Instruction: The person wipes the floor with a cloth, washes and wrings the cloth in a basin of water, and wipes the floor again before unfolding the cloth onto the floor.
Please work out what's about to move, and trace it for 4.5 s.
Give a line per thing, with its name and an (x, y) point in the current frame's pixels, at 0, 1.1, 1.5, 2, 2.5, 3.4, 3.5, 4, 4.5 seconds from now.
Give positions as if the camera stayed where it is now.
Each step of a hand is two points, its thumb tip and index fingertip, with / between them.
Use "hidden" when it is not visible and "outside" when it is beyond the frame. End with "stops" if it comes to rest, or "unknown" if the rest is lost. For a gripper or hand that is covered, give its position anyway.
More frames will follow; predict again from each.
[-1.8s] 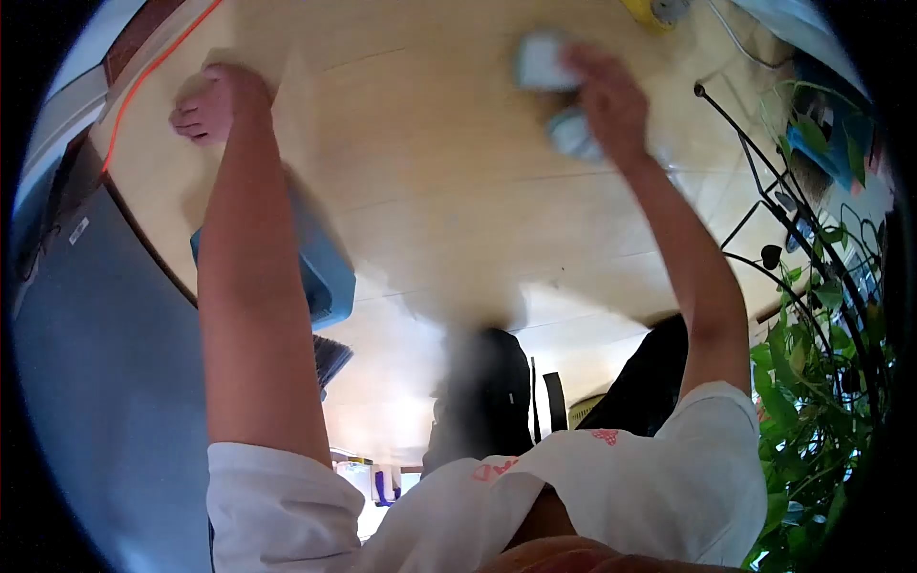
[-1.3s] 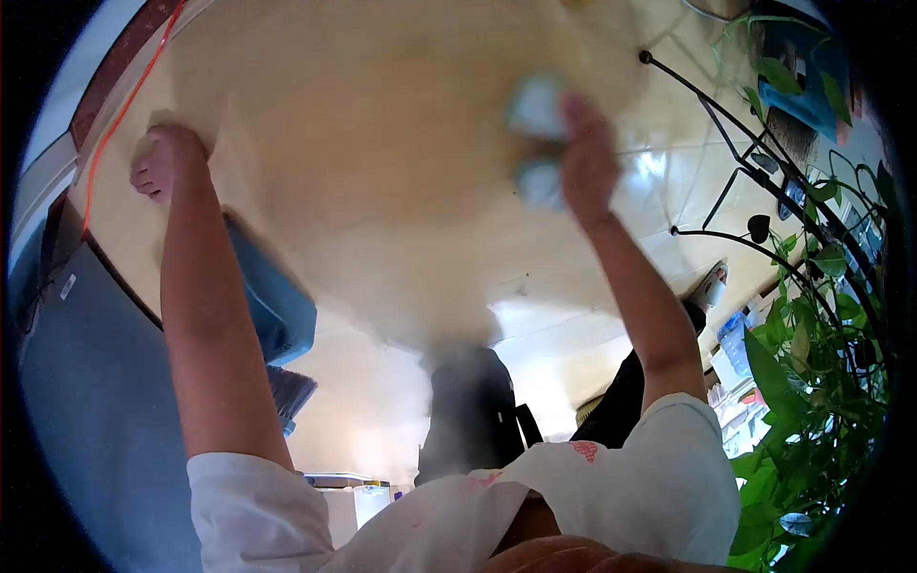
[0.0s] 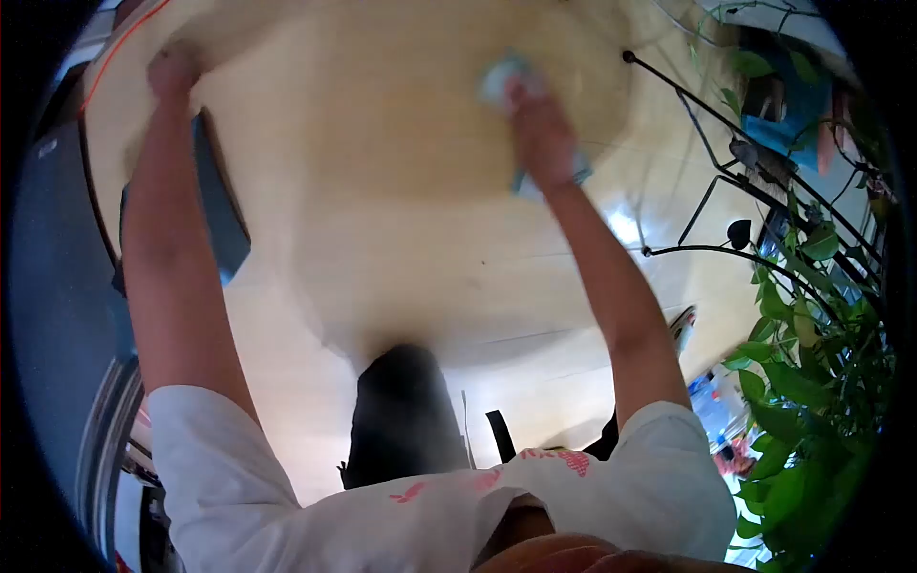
light green cloth: (527, 115) (660, 78) (661, 59) (595, 25) (515, 111) (613, 27) (615, 24) (556, 98) (582, 29)
left hand: (183, 41)/(175, 51) outside outside outside outside outside outside outside outside
right hand: (526, 112)/(515, 87) (668, 56)/(686, 64) (666, 22)/(673, 12) (567, 17)/outside (521, 117)/(506, 93) outside (597, 3)/outside (570, 102)/(563, 67) (580, 1)/outside

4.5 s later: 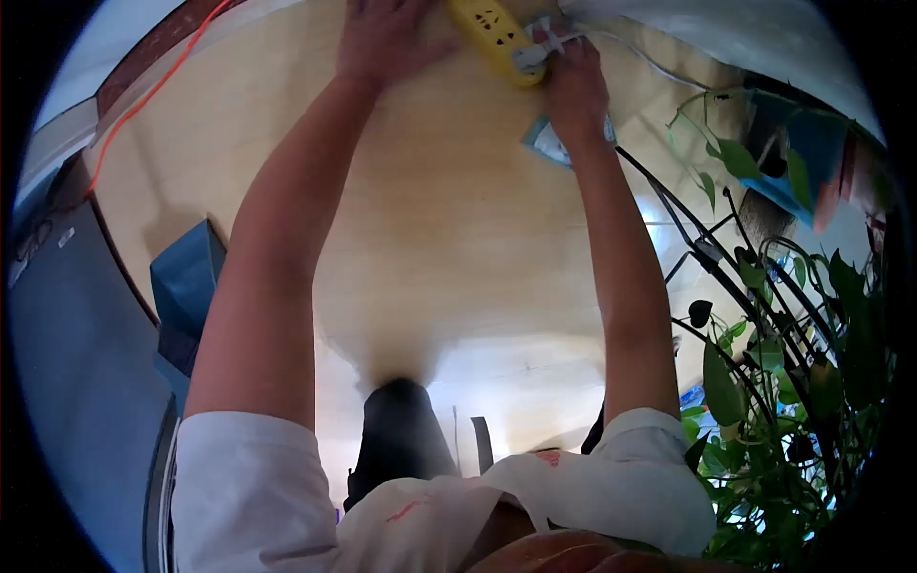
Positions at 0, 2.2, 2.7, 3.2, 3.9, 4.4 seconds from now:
light green cloth: (556, 107) hidden (478, 286) (438, 489) (568, 412) (538, 388)

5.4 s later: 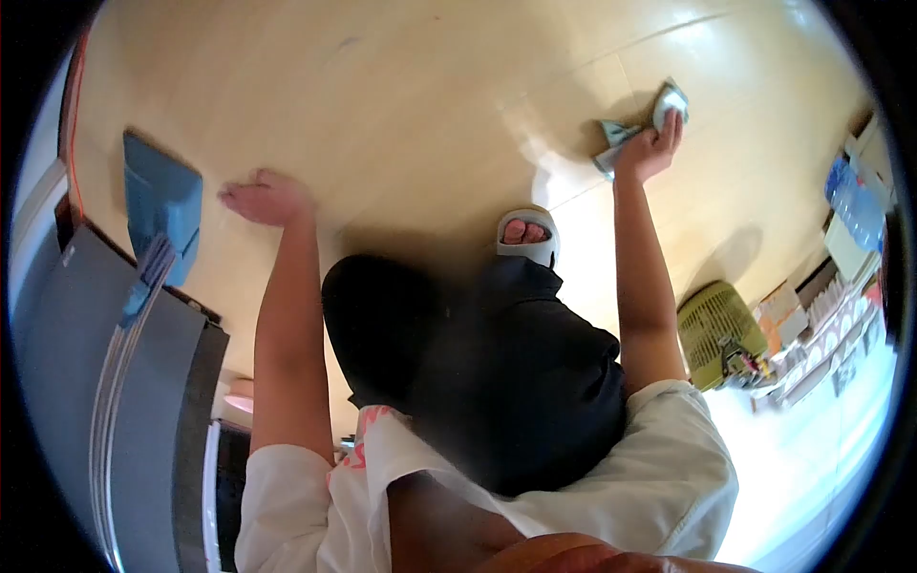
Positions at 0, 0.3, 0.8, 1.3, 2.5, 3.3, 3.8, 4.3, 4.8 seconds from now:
light green cloth: (642, 129) (456, 39) outside (329, 1) outside (301, 2) outside outside (297, 30)
right hand: (655, 132)/(669, 108) (463, 23)/outside outside outside outside (318, 16)/outside unknown

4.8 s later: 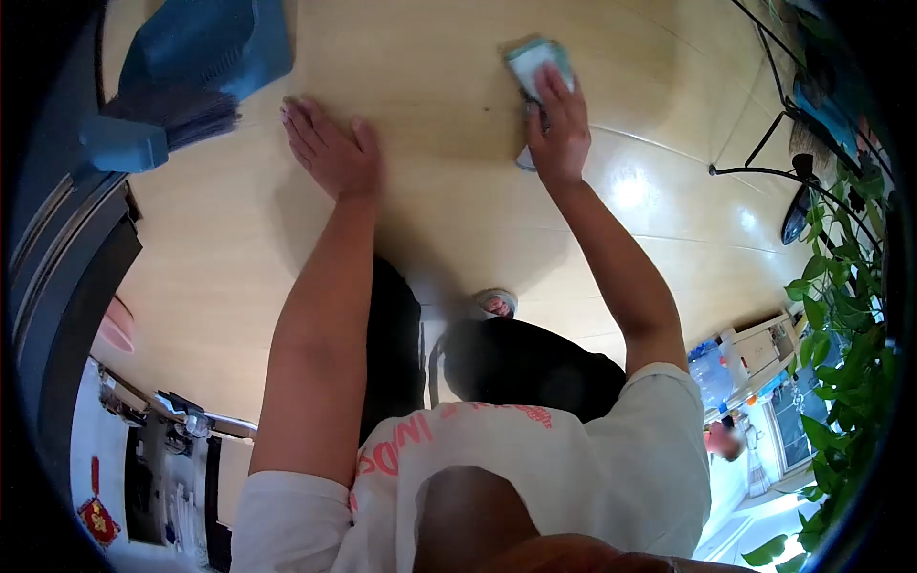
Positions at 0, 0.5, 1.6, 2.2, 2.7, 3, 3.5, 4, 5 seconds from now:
light green cloth: (539, 83) (602, 72) (482, 4) outside outside (352, 56) outside hidden (171, 178)
blue broom and dustpan set: (193, 79) (193, 79) (193, 79) (193, 79) (193, 79) (192, 78) (198, 117) (172, 379) (207, 408)
left hand: (359, 117)/(306, 99) (357, 120)/(302, 100) (360, 118)/(304, 98) (354, 118)/(304, 97) (47, 397)/(36, 367) unknown
right hand: (552, 106)/(550, 74) (617, 80)/(614, 53) (515, 10)/outside outside outside (383, 64)/(360, 60) outside unknown

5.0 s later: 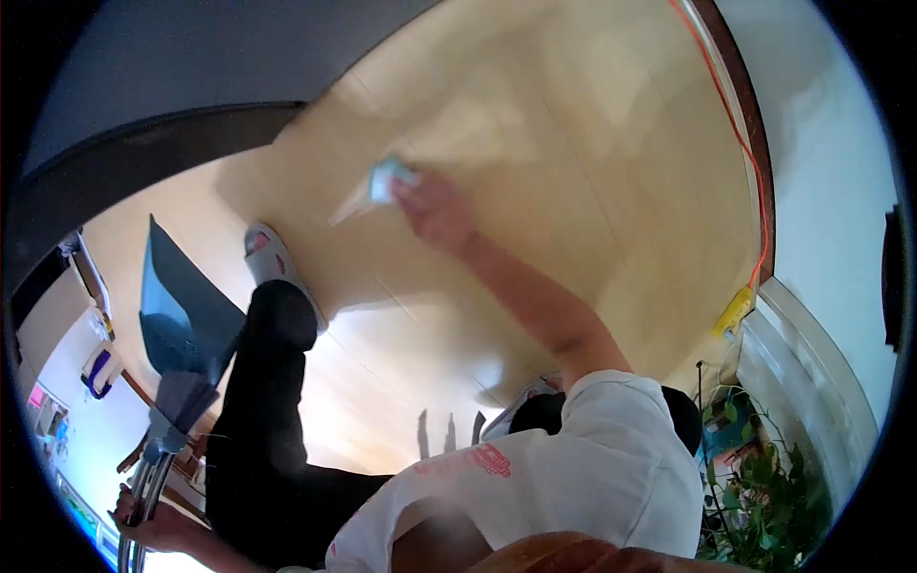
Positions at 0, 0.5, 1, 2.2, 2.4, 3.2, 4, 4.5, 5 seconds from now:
light green cloth: (393, 183) (612, 37) (541, 68) (426, 87) (468, 89) (501, 132) (658, 98) (536, 286) (577, 265)
blue broom and dustpan set: (183, 341) (159, 327) (148, 345) (162, 346) (170, 351) (235, 346) (342, 291) (496, 46) (520, 13)
left hand: (116, 504)/(123, 499) (112, 481)/(102, 490) (96, 497)/(104, 500) (116, 519)/(129, 518) (123, 530)/(132, 521) (146, 535)/(170, 543) outside unknown
right hand: (405, 201)/(397, 185) (620, 27)/(621, 11) (558, 71)/(561, 50) (452, 85)/(432, 64) (476, 95)/(466, 83) (510, 113)/(504, 100) (659, 93)/(657, 82) (556, 295)/(546, 283) (585, 282)/(578, 276)

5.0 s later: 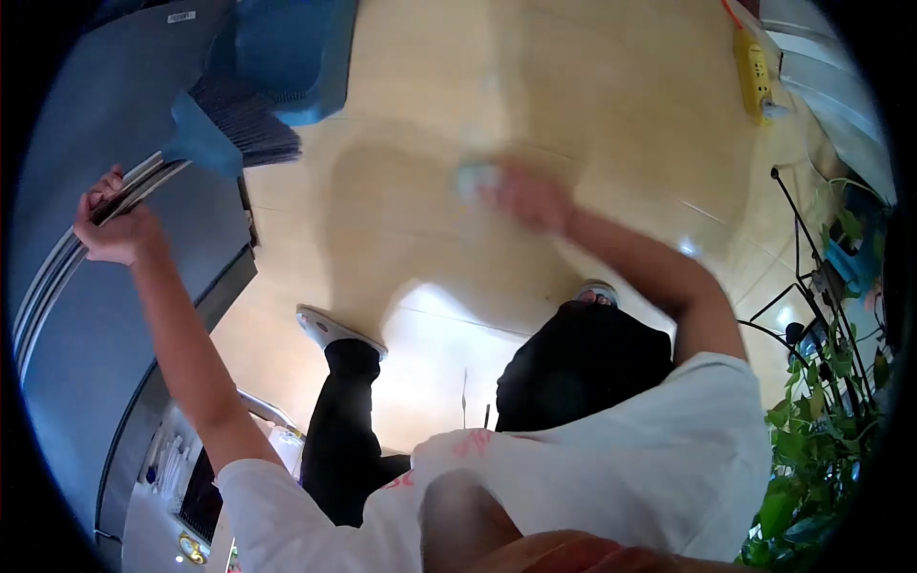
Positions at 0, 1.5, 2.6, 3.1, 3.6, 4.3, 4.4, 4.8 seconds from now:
light green cloth: (477, 182) (484, 190) (542, 238) (486, 298) (502, 292) (466, 248) (415, 289) (528, 226)
left hand: (85, 208)/(96, 203) (378, 308)/(347, 295) (380, 299)/(350, 303) stops
right hand: (497, 190)/(495, 188) (511, 201)/(490, 192) (562, 251)/(543, 240) (507, 306)/(492, 300) (506, 306)/(503, 295) (478, 270)/(472, 258) (433, 294)/(421, 286) (529, 221)/(523, 199)

